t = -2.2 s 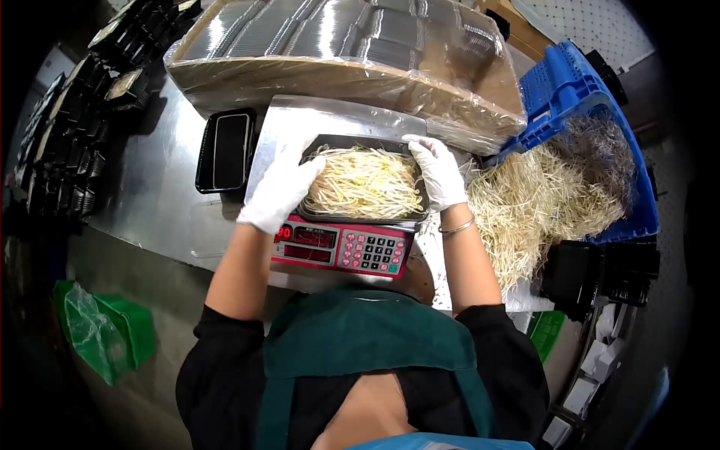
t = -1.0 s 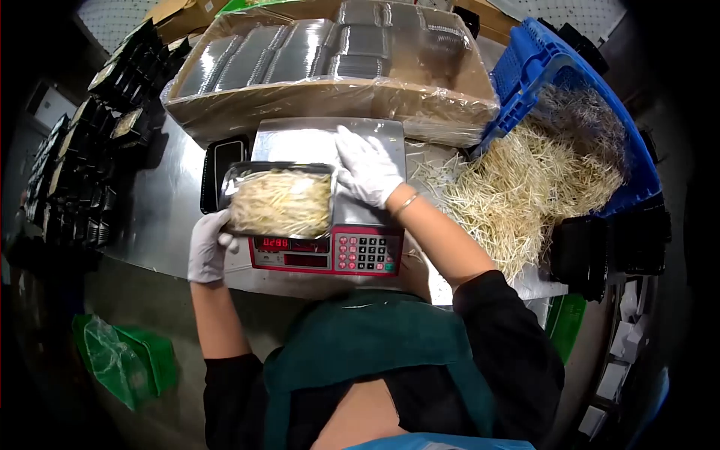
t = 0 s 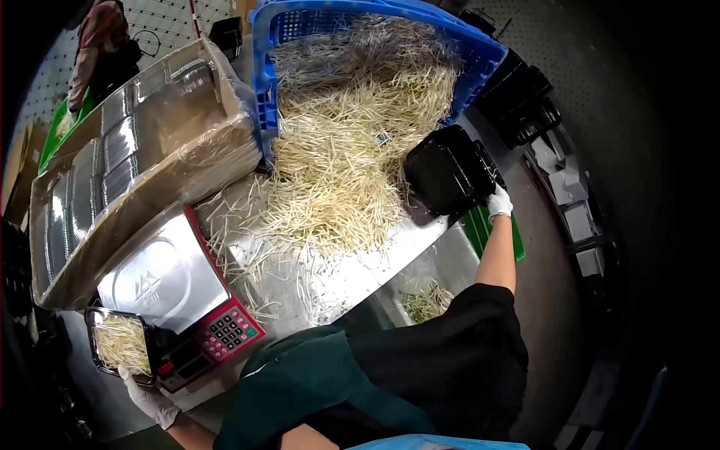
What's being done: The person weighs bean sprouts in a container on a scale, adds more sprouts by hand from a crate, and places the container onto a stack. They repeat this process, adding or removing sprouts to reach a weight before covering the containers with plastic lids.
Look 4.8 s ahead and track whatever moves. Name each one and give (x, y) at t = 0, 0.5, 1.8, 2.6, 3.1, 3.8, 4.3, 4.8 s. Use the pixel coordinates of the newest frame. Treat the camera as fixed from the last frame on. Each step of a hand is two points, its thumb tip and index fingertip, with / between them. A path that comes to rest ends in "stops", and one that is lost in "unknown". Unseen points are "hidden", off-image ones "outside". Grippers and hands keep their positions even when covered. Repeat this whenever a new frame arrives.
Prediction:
black tray of bean sprouts: (122, 343) (110, 339) (39, 355) hidden hidden hidden hidden hidden
clear plastic lid: (119, 342) (108, 337) (38, 355) hidden hidden hidden hidden hidden
left hand: (118, 369)/(126, 353) (115, 354)/(128, 356) (44, 363)/(46, 362) (71, 361)/(59, 349) (276, 334)/(253, 298) (240, 228)/(208, 228) (273, 283)/(241, 271) (323, 290)/(284, 234)
right hand: (486, 188)/(491, 182) (522, 143)/(524, 134) (151, 323)/(154, 295) (284, 311)/(314, 273) (295, 190)/(314, 130) (310, 146)/(305, 110) (300, 238)/(273, 212) (336, 287)/(317, 221)

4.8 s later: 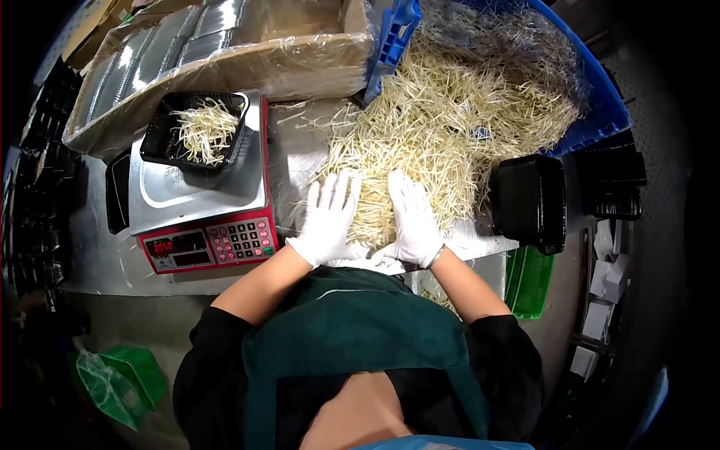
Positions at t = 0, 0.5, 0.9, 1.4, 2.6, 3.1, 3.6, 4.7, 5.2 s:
black tray of bean sprouts: (197, 132) (197, 132) (197, 132) (197, 132) (295, 125) (190, 176) (202, 189) (169, 198) (186, 192)
handful of bean sprouts: (374, 208) (387, 171) (371, 159) (336, 184) (379, 156) (170, 180) (203, 188) (169, 197) (195, 188)
left hand: (362, 246)/(354, 172) (336, 180)/(346, 133) (337, 192)/(345, 152) (354, 243)/(357, 222) (249, 128)/(244, 93) (174, 198)/(155, 176) (228, 216)/(191, 136) (129, 221)/(109, 175) (218, 210)/(195, 152)
right hand: (376, 249)/(393, 175) (430, 174)/(407, 122) (386, 169)/(398, 123) (325, 211)/(354, 139) (384, 172)/(380, 118) (182, 188)/(179, 152) (241, 200)/(231, 146) (307, 166)/(313, 152) (210, 190)/(201, 141)

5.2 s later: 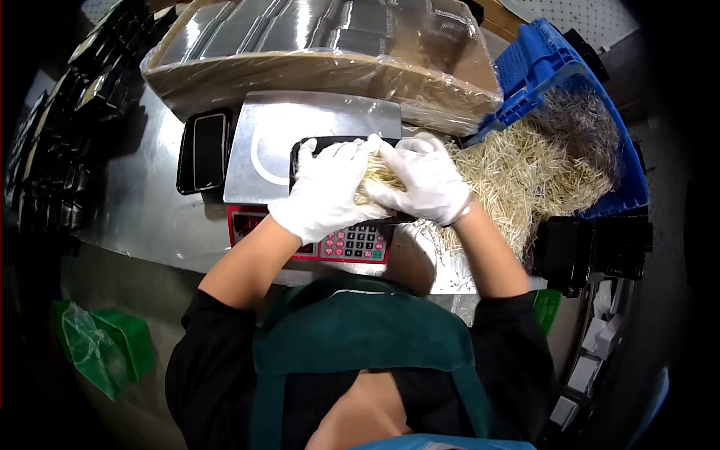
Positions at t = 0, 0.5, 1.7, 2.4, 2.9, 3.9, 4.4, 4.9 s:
black tray of bean sprouts: (358, 180) (355, 178) (355, 170) (355, 170) (352, 174) (349, 159) (346, 170) (339, 160)
clear plastic lid: hidden hidden (363, 50) (380, 215) (351, 172) (347, 156) (345, 167) (328, 155)
handful of bean sprouts: (372, 180) (374, 177) (359, 169) (359, 169) (352, 174) (349, 160) (344, 170) (341, 160)
left hand: (381, 207)/(370, 145) (379, 208)/(365, 133) (291, 190)/(255, 123) (350, 174)/(359, 152) (307, 133)/(307, 134) (291, 165)/(302, 183) (332, 208)/(348, 244) (312, 171)/(322, 171)
right hand: (376, 186)/(381, 138) (459, 181)/(454, 175) (367, 41)/(380, 48) (442, 157)/(434, 147) (400, 131)/(397, 148) (394, 177)/(387, 208) (356, 98)/(375, 63) (594, 228)/(597, 214)

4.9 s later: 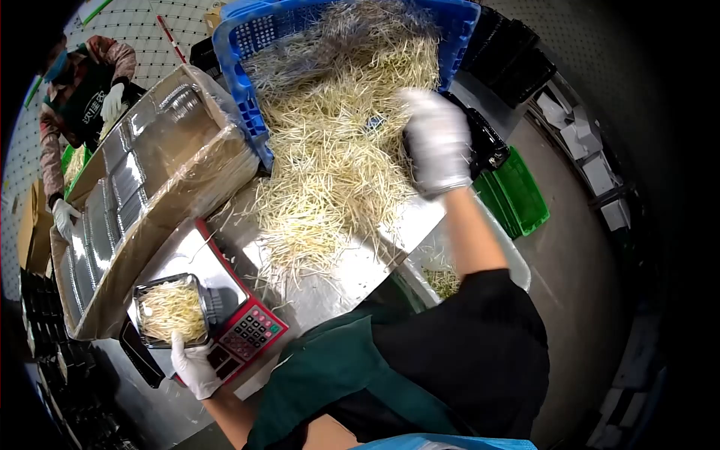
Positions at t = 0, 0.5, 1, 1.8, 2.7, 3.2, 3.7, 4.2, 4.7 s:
black tray of bean sprouts: (174, 312) (156, 322) (83, 396) hidden hidden hidden hidden hidden hidden
black tray of bean sprouts: hidden hidden (329, 113) (137, 319) stops
clear plastic lid: (172, 310) (158, 318) (82, 392) hidden hidden hidden hidden hidden hidden
handful of bean sprouts: (173, 312) (156, 323) (81, 397) hidden hidden hidden hidden hidden hidden
handful of bean sprouts: hidden hidden hidden hidden hidden hidden (305, 198) (333, 200) (336, 213)
left hand: (170, 332)/(182, 320) (167, 340)/(171, 330) (87, 402)/(91, 397) (89, 351)/(92, 348) (291, 229)/(291, 194) (294, 270)/(286, 254) (325, 247)/(331, 233) (308, 215)/(302, 187) (320, 245)/(274, 206)
right hand: (412, 110)/(402, 95) (490, 159)/(496, 155) (368, 153)/(365, 135) (189, 284)/(172, 264) (305, 157)/(303, 129) (329, 204)/(311, 145) (331, 208)/(318, 184) (358, 181)/(331, 164) (405, 239)/(364, 191)

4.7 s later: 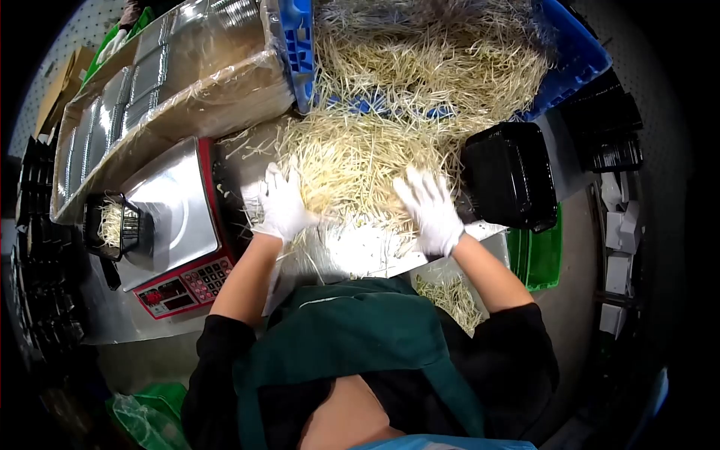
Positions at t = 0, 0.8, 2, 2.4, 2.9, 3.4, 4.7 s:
black tray of bean sprouts: (114, 226) (114, 226) (114, 226) (114, 226) (112, 226) (181, 200) (165, 240)
handful of bean sprouts: (354, 193) (329, 231) (310, 191) (287, 211) (289, 186) (324, 180) (164, 241)
left hand: (323, 218)/(292, 156) (310, 223)/(310, 179) (311, 249)/(316, 205) (296, 217)/(256, 175) (87, 229)/(85, 216) (136, 221)/(134, 192) (186, 257)/(149, 213)
right hand: (413, 254)/(396, 185) (310, 216)/(311, 192) (330, 204)/(336, 138) (303, 240)/(291, 162) (303, 202)/(311, 150) (330, 191)/(324, 149) (204, 218)/(184, 192)

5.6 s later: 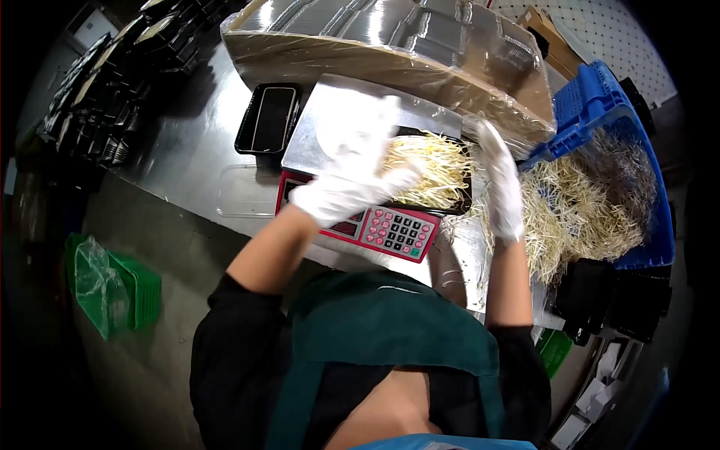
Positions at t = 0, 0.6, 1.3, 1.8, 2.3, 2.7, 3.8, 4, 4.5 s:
black tray of bean sprouts: (419, 170) (411, 170) (420, 173) (391, 162) (342, 162) (399, 157) stops
clear plastic lid: hidden hidden hidden hidden hidden (440, 50) (380, 200) (471, 163) (400, 161)
handful of bean sprouts: (425, 169) (426, 174) (440, 177) (411, 159) (361, 158) (421, 153) (418, 166) (418, 166) (398, 165)
left hand: (424, 175)/(386, 105) (430, 198)/(428, 139) (424, 203)/(426, 143) (395, 195)/(402, 132) (341, 188)/(345, 130) (414, 186)/(416, 120) (319, 118)/(367, 119) (435, 140)/(430, 120) (364, 112)/(360, 101)
right hand: (491, 150)/(486, 125) (432, 196)/(429, 158) (449, 142)/(459, 115) (480, 60)/(479, 62) (421, 154)/(415, 125) (463, 59)/(473, 74) (493, 184)/(485, 178) (546, 191)/(526, 147) (452, 130)/(442, 133)

